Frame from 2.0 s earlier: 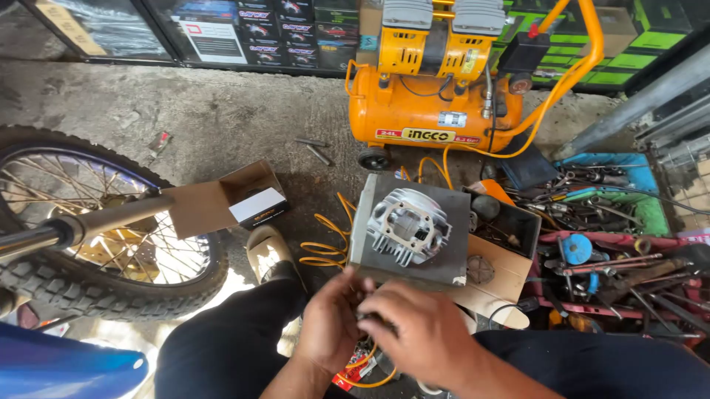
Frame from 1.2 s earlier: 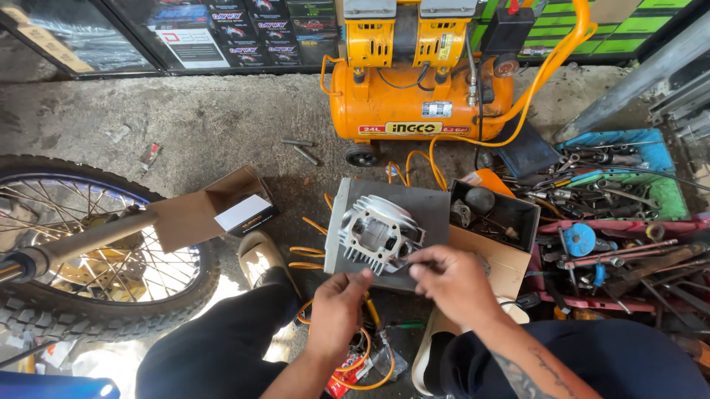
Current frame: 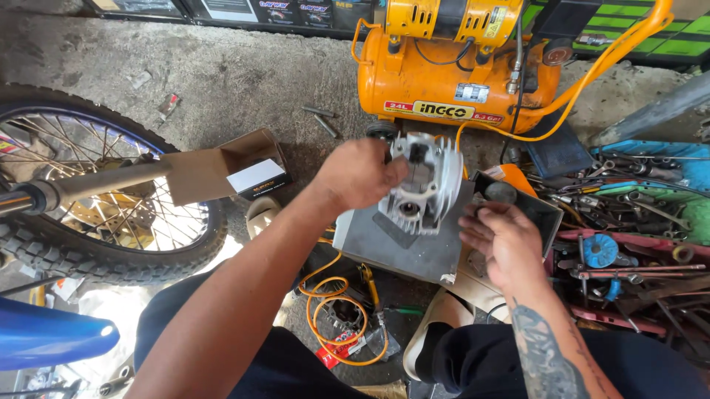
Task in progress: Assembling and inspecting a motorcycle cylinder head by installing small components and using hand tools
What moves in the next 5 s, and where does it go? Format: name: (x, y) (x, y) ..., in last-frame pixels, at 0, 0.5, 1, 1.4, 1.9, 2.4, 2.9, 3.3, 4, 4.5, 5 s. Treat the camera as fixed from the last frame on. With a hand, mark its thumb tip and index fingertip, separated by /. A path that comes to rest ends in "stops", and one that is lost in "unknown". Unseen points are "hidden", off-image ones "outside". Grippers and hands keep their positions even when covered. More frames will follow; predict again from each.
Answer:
silver finned cylinder head: (422, 182) (421, 211) (422, 215) (427, 211) (426, 207) (423, 208) (414, 209) stops
left hand: (407, 162)/(379, 171) (408, 196)/(384, 210) (407, 198)/(386, 210) (413, 202)/(390, 215) (403, 240)/(388, 227) (393, 253)/(382, 252) (311, 236)/(387, 242) (306, 250)/(393, 238) (332, 273)/(405, 252) (348, 273)/(407, 261) (406, 302)/(414, 310)
right hand: (485, 211)/(487, 208) (466, 207)/(469, 201) (451, 245)/(451, 237) (421, 245)/(422, 240) (423, 241)/(440, 239) (421, 238)/(482, 192) (420, 287)/(417, 269) (388, 315)/(380, 299) (396, 325)/(396, 316) (403, 325)/(407, 319) (418, 308)/(422, 305)

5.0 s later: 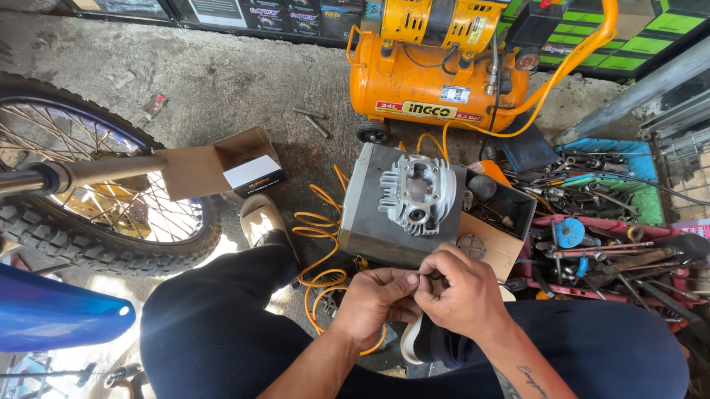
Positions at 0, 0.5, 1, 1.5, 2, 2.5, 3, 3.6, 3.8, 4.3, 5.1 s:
left hand: (412, 279)/(418, 287) (392, 256)/(395, 261) (387, 258)/(389, 259) (384, 256)/(387, 258) (386, 258)/(391, 257) (387, 264)/(398, 268) (392, 265)/(397, 266) (391, 264)/(394, 267) stops
right hand: (425, 281)/(428, 277) (424, 227)/(427, 222) (426, 219)/(425, 214) (427, 222)/(426, 211) (411, 250)/(407, 236) (401, 265)/(397, 258) (417, 224)/(418, 224) (419, 219)/(421, 220) (420, 219)/(422, 218) (423, 226)/(432, 221) (419, 225)/(421, 218)

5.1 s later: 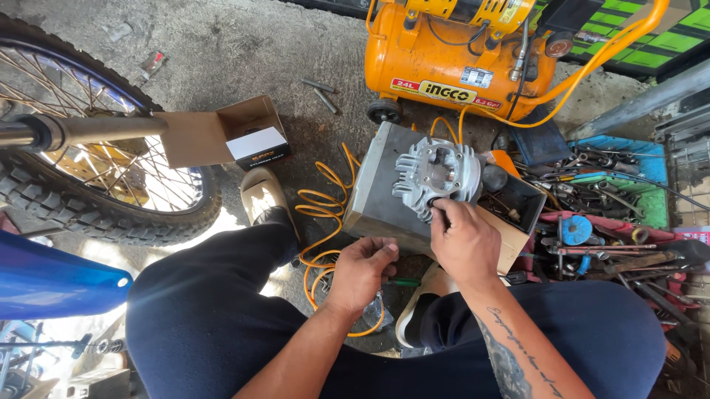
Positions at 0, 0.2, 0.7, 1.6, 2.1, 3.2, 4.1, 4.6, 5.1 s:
left hand: (396, 249)/(397, 250) (395, 246)/(397, 248) (400, 229)/(411, 228) (332, 205)/(429, 199) (340, 210)/(430, 198) (386, 228)/(426, 240) (418, 240)/(420, 230) (427, 215)/(410, 199) (427, 216)/(411, 199)
right hand: (433, 210)/(436, 203) (437, 209)/(438, 204) (439, 209)/(440, 203) (426, 272)/(422, 254) (413, 271)/(415, 260) (421, 270)/(418, 260) (432, 222)/(435, 216) (435, 206)/(438, 206) (437, 206)/(440, 206)

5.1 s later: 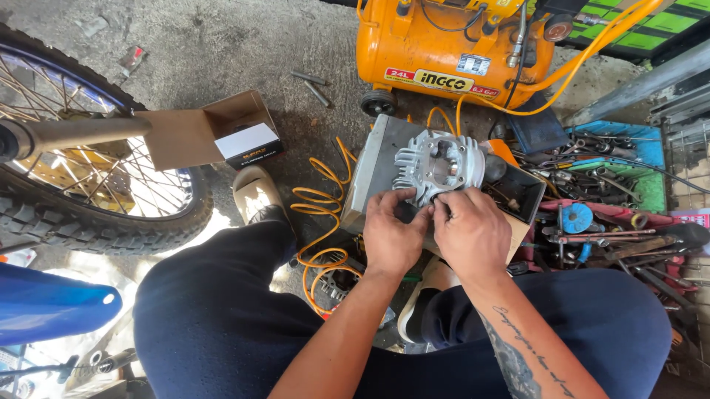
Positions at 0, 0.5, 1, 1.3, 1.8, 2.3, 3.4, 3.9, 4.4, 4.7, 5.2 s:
silver finned cylinder head: (439, 167) (439, 169) (435, 173) (428, 173) (422, 172) (413, 174) (422, 162) stops
cylindrical steel valve tool: (317, 93) (317, 93) (317, 93) (317, 93) (317, 93) (317, 93) (317, 93) (311, 92) (305, 90) (344, 34) (446, 228)
dark steel punch rod: (308, 78) (308, 78) (308, 78) (308, 78) (308, 78) (308, 78) (308, 78) (301, 67) (325, 107) stops
left hand: (430, 210)/(413, 194) (429, 211)/(412, 193) (430, 203)/(404, 189) (421, 200)/(395, 182) (414, 203)/(392, 166) (411, 205)/(388, 173) (308, 129)/(297, 124) (312, 80)/(314, 74) (307, 93)/(303, 93) (342, 41)/(352, 43) (441, 249)/(471, 186)
right hand: (440, 200)/(443, 200) (454, 206)/(477, 198) (491, 207)/(502, 210) (675, 205)/(679, 207) (518, 247)/(519, 241) (554, 212)/(549, 209) unknown

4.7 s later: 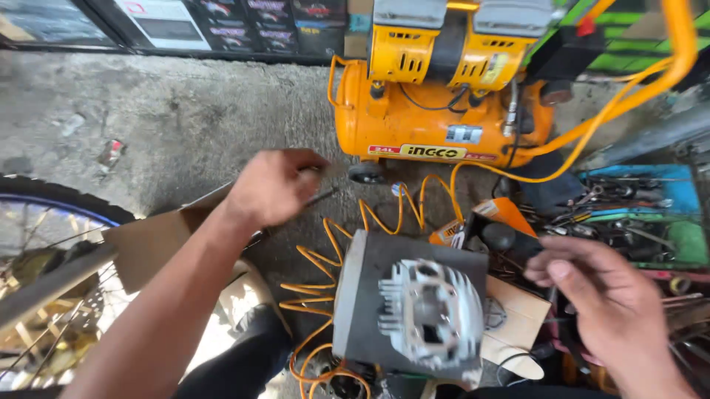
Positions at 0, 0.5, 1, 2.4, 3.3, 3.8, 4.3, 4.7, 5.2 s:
silver finned cylinder head: (433, 314) (433, 314) (433, 292) (432, 294) (422, 317) (413, 309) (407, 324) (405, 322) (407, 329)
cylindrical steel valve tool: (311, 172) outside (461, 369) (453, 355) hidden hidden outside outside outside
left hand: (309, 181)/(323, 169) outside (399, 349)/(438, 270) (419, 362)/(422, 266) (405, 364)/(413, 267) (395, 298)/(408, 254) (374, 316)/(395, 265) (369, 315)/(393, 268) (378, 333)/(392, 260)
right hand: (559, 271)/(548, 244) outside outside/(460, 371) (458, 392)/(454, 357) unknown

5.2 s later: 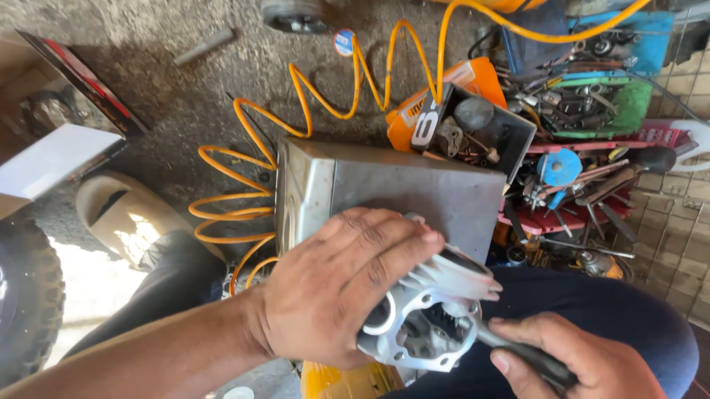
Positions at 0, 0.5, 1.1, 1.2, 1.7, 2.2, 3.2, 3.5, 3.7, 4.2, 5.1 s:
silver finned cylinder head: (430, 310) (429, 326) (428, 324) (427, 320) (430, 319) (430, 308) (433, 314) (425, 299) (415, 292) (424, 302) (432, 312)
cylindrical steel valve tool: (526, 355) (516, 346) (511, 347) (509, 347) (503, 345) (501, 338) (524, 347) (517, 358) (513, 356) (504, 348) (504, 347)
left hand: (399, 336)/(431, 235) (405, 345)/(428, 256) (405, 354)/(425, 257) (398, 352)/(426, 257) (403, 351)/(434, 254) (401, 338)/(437, 244) (405, 351)/(433, 248) (398, 348)/(417, 235) (388, 340)/(413, 228) (396, 345)/(429, 239) (408, 352)/(421, 238)
right hand: (508, 371)/(503, 336) (503, 362)/(495, 332) (499, 361)/(492, 333) (497, 361)/(488, 334) (498, 359)/(490, 334) (491, 349)/(483, 327) (532, 370)/(528, 355) (526, 378)/(522, 356) (522, 378)/(517, 353) (514, 368)/(505, 342) (513, 369)/(500, 340)

